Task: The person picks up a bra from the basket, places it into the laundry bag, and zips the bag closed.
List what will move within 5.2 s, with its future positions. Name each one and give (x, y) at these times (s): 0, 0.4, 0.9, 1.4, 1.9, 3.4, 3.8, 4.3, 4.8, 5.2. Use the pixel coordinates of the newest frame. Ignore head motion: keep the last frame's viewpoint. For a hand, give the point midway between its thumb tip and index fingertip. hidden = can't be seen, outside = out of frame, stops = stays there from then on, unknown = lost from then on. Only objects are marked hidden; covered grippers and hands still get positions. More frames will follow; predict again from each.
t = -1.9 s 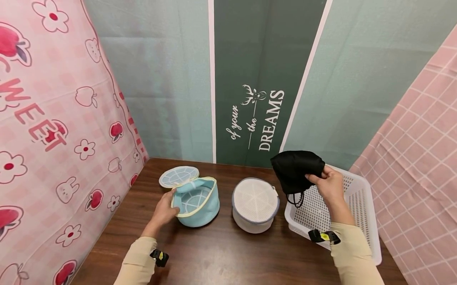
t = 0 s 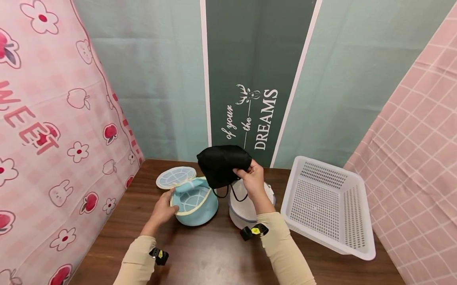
black bra: (221, 164) (207, 164) (191, 165) (177, 166) (177, 172) (190, 196) stops
right hand: (239, 168) (225, 167) (209, 166) (195, 167) (194, 175) (210, 200) (199, 208) (198, 208) (190, 212) (186, 211)

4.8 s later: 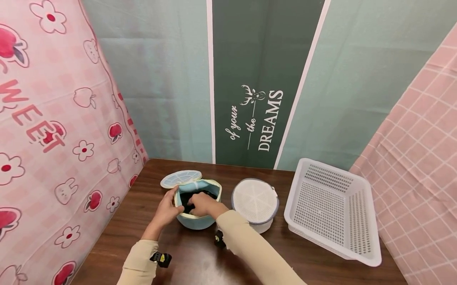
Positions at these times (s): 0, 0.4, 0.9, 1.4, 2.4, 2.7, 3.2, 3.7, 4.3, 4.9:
left hand: (182, 198) (182, 198) (180, 200) (179, 199) (176, 200) (174, 191) (169, 186) (172, 189) (173, 188) (167, 188)
right hand: (193, 212) (189, 212) (201, 198) (212, 191) (216, 194) (216, 195) stops

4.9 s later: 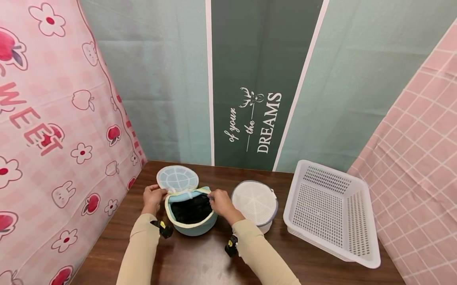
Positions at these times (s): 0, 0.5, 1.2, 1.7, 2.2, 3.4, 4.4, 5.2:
left hand: (166, 190) (164, 187) (164, 181) (164, 175) (163, 173) (166, 187) (165, 192) (174, 197)
right hand: (212, 200) (212, 198) (214, 195) stops

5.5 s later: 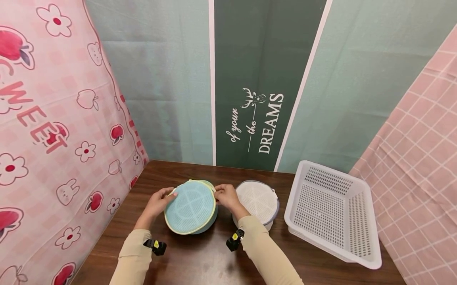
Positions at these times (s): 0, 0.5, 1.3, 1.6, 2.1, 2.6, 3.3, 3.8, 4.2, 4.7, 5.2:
left hand: (177, 192) (178, 194) (181, 190) (183, 190) (186, 191) (191, 191) (190, 190) (175, 187) (168, 190) (170, 193) (189, 182)
right hand: (217, 193) (217, 193) (203, 185) (198, 182) (200, 183) (201, 187) (201, 186) (210, 185) (214, 188) (211, 187) (209, 186)

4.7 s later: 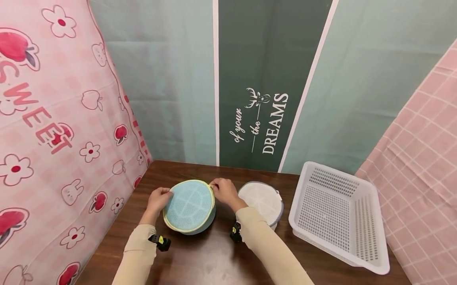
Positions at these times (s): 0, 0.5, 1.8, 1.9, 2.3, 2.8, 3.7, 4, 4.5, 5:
blue mesh laundry bag with yellow trim: (190, 207) (191, 208) (194, 208) (195, 208) stops
left hand: (173, 193) (193, 182) (195, 182) (193, 181) (180, 180) (175, 185) (193, 180) (206, 179) (214, 185) (213, 185)

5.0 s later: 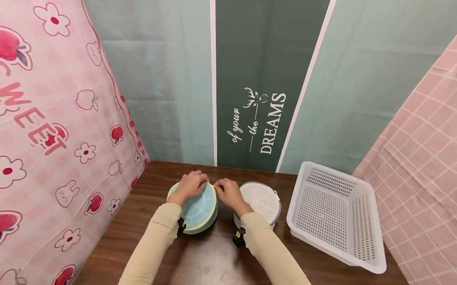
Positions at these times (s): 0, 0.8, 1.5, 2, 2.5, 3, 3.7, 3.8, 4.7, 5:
left hand: (210, 185) (194, 178) (189, 178) (187, 180) (181, 182) (182, 183) (206, 180) (209, 181) (210, 185) (206, 183)

